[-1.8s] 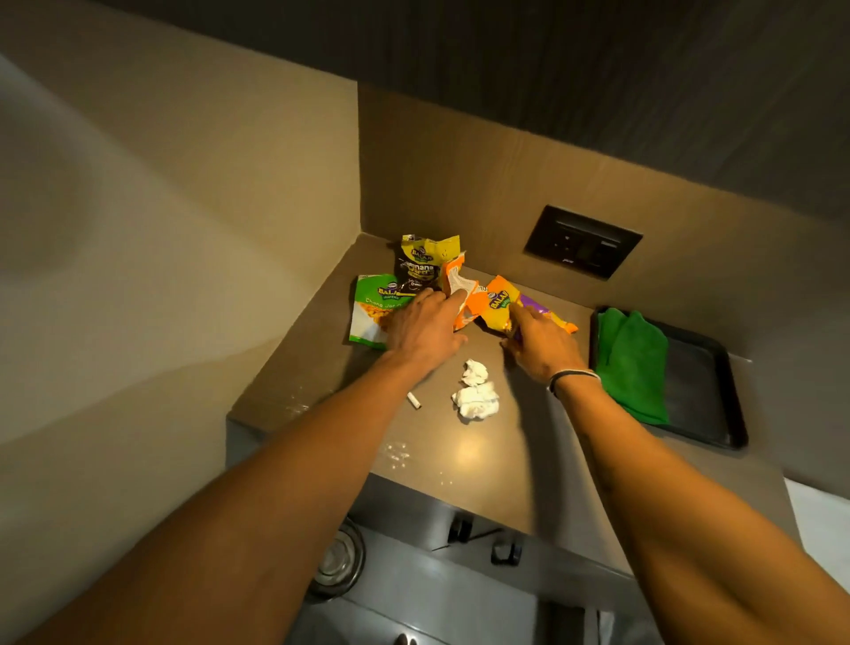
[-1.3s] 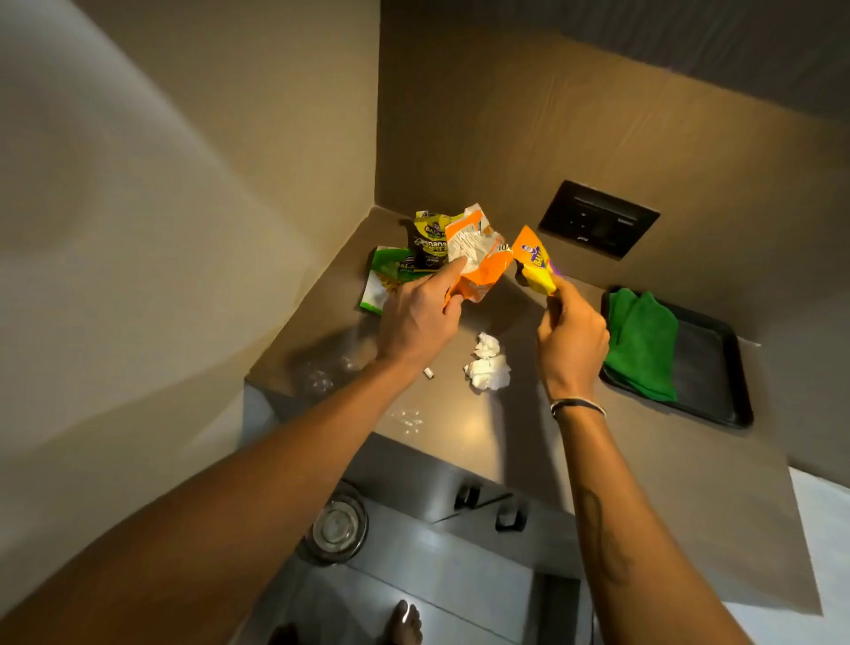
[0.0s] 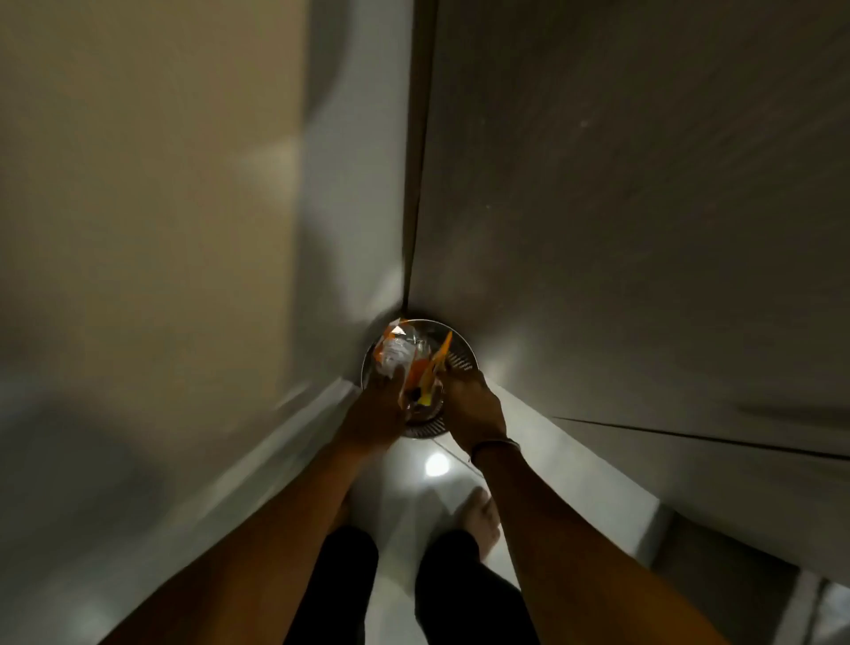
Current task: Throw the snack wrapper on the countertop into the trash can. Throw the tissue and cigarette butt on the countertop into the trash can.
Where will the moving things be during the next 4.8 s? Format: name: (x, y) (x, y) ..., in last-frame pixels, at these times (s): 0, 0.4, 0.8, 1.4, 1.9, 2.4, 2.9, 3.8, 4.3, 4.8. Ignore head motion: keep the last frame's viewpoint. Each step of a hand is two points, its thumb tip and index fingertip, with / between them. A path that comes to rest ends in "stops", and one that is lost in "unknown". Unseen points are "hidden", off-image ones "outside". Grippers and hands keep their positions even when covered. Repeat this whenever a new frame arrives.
orange and white snack wrapper: (400, 354) (434, 374) (434, 374) (434, 374) (434, 374) hidden hidden hidden hidden hidden
green and white snack wrapper: hidden hidden hidden outside hidden (405, 375) (403, 361) stops
yellow and black snack wrapper: hidden hidden hidden outside hidden (445, 356) (423, 389) (434, 386) stops
left hand: (412, 397)/(403, 359) (443, 406)/(436, 351) unknown
right hand: (438, 389)/(441, 361) (476, 419)/(494, 364) unknown

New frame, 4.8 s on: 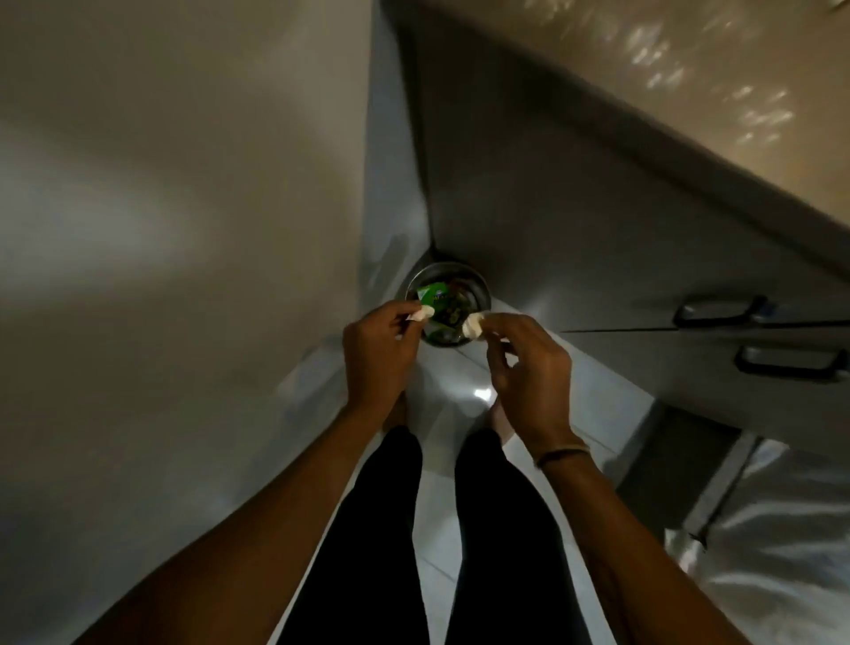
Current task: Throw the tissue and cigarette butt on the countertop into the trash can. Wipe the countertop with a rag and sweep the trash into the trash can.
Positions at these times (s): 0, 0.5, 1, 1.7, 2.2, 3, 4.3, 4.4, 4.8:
large crumpled white tissue: (473, 324) (458, 309) (460, 329) stops
left hand: (425, 313)/(419, 305) (432, 320)/(434, 305) (449, 331)/(434, 277) outside outside (441, 313)/(441, 305) outside outside outside
right hand: (484, 339)/(483, 323) (466, 318)/(464, 301) (478, 324)/(500, 279) outside outside (467, 310)/(473, 299) outside outside outside

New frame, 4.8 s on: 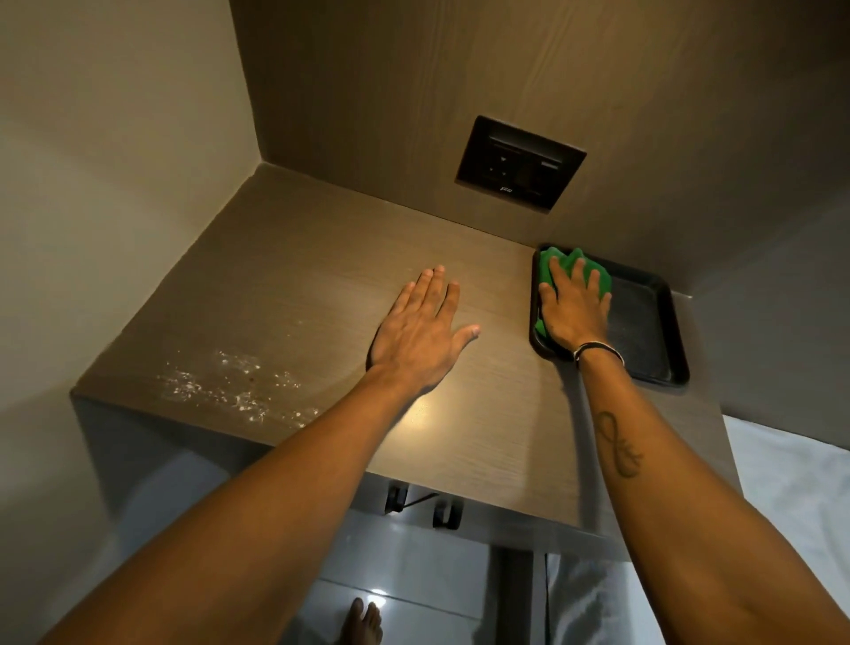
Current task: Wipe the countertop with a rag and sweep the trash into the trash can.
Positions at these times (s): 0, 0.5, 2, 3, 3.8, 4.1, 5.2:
green rag: (571, 282) (566, 281) (274, 545) (140, 617) (355, 367) (231, 399) (257, 305)
round metal trash can: hidden hidden (249, 554) (123, 612) (134, 569) (138, 573) (80, 559)
left hand: (475, 323)/(449, 277) (472, 321)/(446, 276) (220, 580)/(211, 563) outside/(62, 617) (64, 643)/(63, 572) outside/(75, 578) outside/(26, 567)
right hand: (545, 283)/(557, 259) (574, 299)/(565, 258) (305, 593)/(274, 536) (225, 620)/(202, 526) (361, 373)/(368, 322) (253, 414)/(237, 360) (254, 310)/(281, 273)

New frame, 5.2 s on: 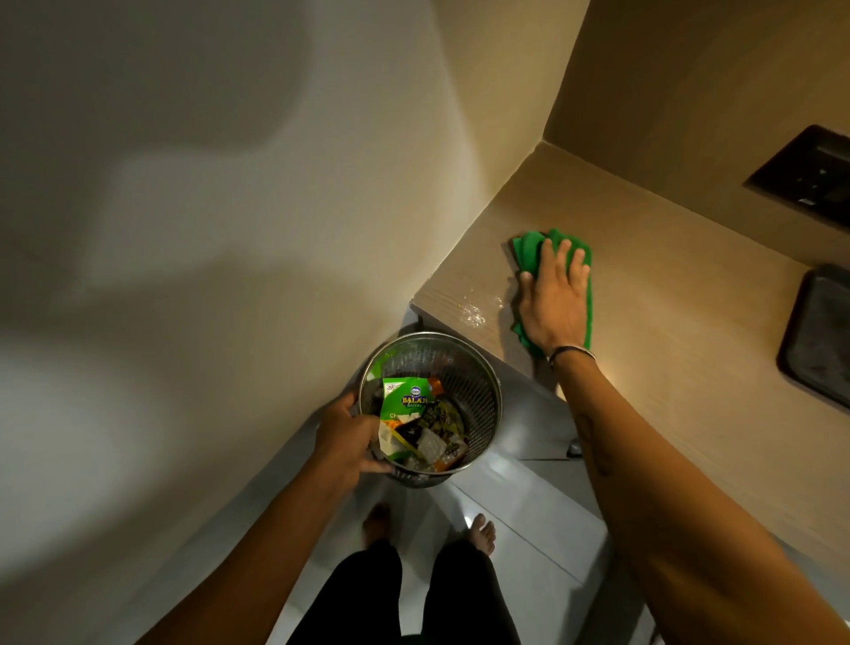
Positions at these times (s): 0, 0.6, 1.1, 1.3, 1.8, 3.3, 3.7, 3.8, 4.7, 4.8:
green rag: (550, 273) (427, 341) (510, 349) (643, 324) (546, 275) (450, 460) (453, 463) (452, 462) (432, 438) (447, 415)
round metal trash can: (429, 406) (425, 416) (430, 411) (428, 408) (427, 404) (410, 453) (426, 447) (429, 446) (441, 451) (441, 451)
left hand: (380, 437)/(385, 398) (373, 443)/(384, 404) (381, 444)/(385, 398) (383, 439)/(385, 393) (379, 440)/(379, 392) (394, 473)/(384, 453) (407, 463)/(403, 450) (408, 463)/(405, 445) (413, 444)/(400, 403) (417, 436)/(402, 388)
right hand: (531, 273)/(553, 246) (436, 362)/(404, 331) (529, 343)/(531, 309) (645, 339)/(671, 305) (539, 279)/(552, 248) (449, 444)/(450, 431) (451, 449)/(453, 440) (452, 449)/(454, 440) (444, 461)/(447, 418) (467, 453)/(464, 399)

